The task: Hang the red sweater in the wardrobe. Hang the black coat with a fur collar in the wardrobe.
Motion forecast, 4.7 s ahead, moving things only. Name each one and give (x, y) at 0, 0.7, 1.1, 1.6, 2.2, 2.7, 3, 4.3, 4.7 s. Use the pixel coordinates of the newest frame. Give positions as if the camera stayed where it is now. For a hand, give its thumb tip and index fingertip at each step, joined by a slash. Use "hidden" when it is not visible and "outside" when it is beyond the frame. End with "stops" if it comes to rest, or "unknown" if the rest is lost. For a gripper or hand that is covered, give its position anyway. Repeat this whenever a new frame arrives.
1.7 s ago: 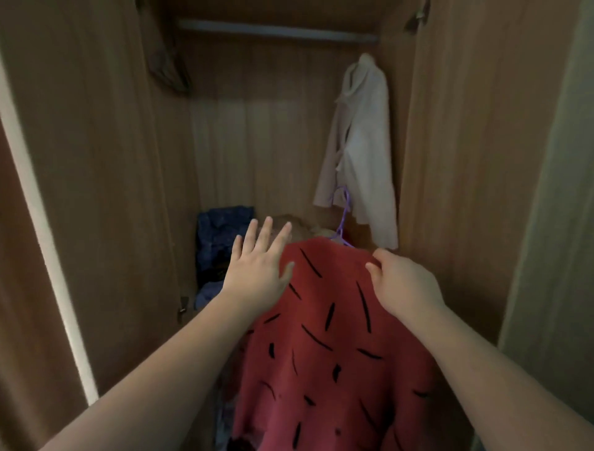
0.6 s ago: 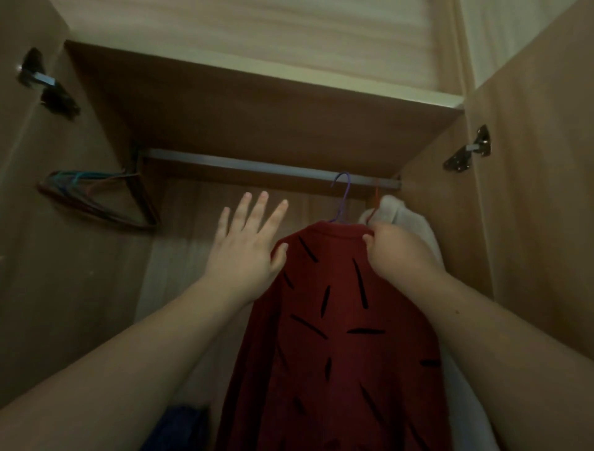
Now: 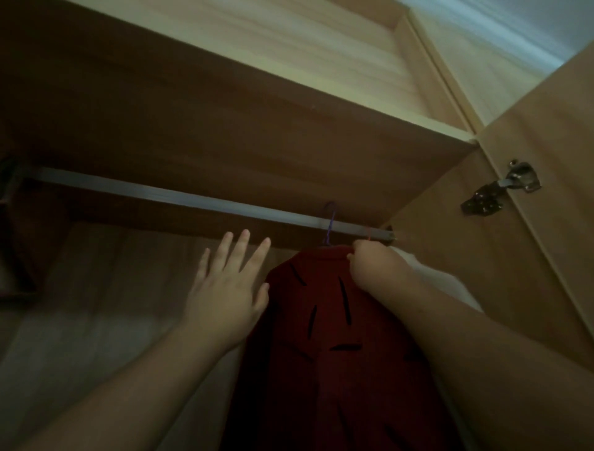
red sweater with black dashes on a purple hanger: (334, 367) (356, 409) outside hidden hidden hidden hidden hidden hidden
left hand: (269, 278)/(267, 231) (316, 314)/(305, 266) outside unknown
right hand: (355, 255)/(356, 259) (354, 286)/(358, 265) outside unknown

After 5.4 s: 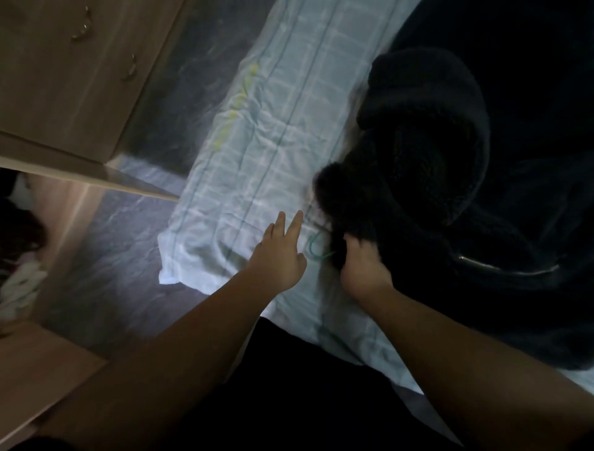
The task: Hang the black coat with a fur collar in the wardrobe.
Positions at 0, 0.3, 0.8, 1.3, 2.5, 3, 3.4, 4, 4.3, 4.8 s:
black fur-collared coat on a teal hanger: (455, 232) (460, 231) (486, 246) outside hidden hidden hidden hidden hidden hidden
left hand: (300, 253)/(298, 210) (310, 256)/(310, 215) (374, 197)/(382, 142) (576, 257)/outside unknown
right hand: (351, 264)/(348, 231) (350, 271)/(334, 254) (398, 264)/(391, 248) outside unknown

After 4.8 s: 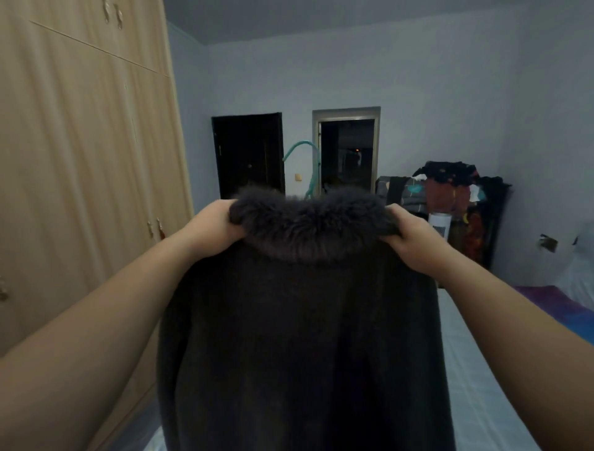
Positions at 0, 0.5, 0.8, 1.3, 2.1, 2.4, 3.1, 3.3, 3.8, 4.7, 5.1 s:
black fur-collared coat on a teal hanger: (306, 339) (304, 327) (301, 328) (314, 334) (312, 344) (318, 344) (318, 352) (320, 353) (323, 354) (251, 367) (79, 444)
left hand: (254, 226)/(250, 229) (252, 217)/(243, 222) (252, 220)/(248, 221) (254, 224)/(251, 222) (281, 230)/(283, 209) (248, 237)/(249, 217) (252, 263)/(260, 258) (258, 249)/(243, 236) (280, 249)/(288, 234) (165, 264)/(182, 237) outside
right hand: (377, 235)/(372, 216) (379, 256)/(416, 222) (394, 249)/(412, 221) (416, 241)/(398, 234) (361, 245)/(354, 235) (377, 239)/(377, 235) (384, 253)/(374, 235) (370, 248)/(362, 231) (368, 252)/(355, 225) (317, 266)/(310, 259) (155, 272)/(148, 277)

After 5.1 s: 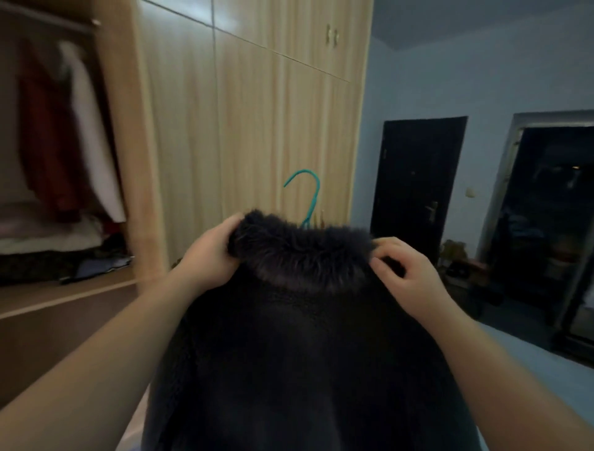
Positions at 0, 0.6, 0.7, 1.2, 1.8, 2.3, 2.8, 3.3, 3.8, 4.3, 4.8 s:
black fur-collared coat on a teal hanger: (306, 363) (39, 383) (7, 384) outside outside outside outside outside outside outside outside
left hand: (246, 246)/(256, 228) outside outside outside outside outside outside outside outside outside (17, 144)/(9, 118)
right hand: (368, 263)/(363, 265) (102, 277)/(103, 268) (72, 273)/(69, 260) (40, 215)/(35, 193) (17, 142)/(15, 134) outside/(4, 69) (1, 45)/outside outside outside outside (31, 157)/(32, 135)

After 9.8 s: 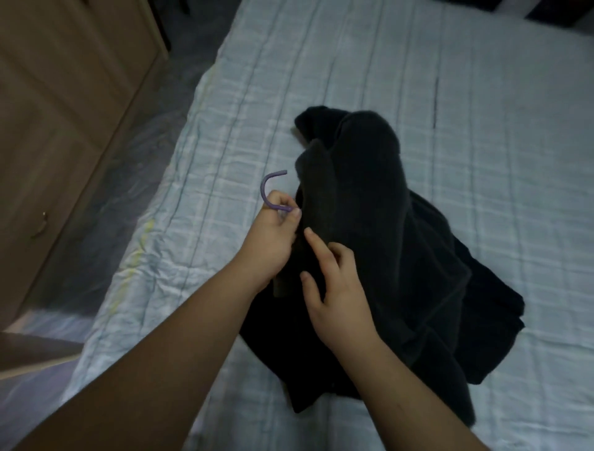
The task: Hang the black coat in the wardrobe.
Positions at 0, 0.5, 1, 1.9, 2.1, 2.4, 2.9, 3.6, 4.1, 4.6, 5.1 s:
black buttoned coat on a purple hanger: (376, 246) (410, 282) (510, 389) hidden hidden hidden hidden hidden hidden hidden hidden
left hand: (296, 209)/(298, 212) (382, 211)/(407, 227) unknown
right hand: (303, 274)/(309, 228) (445, 310)/(439, 252) unknown

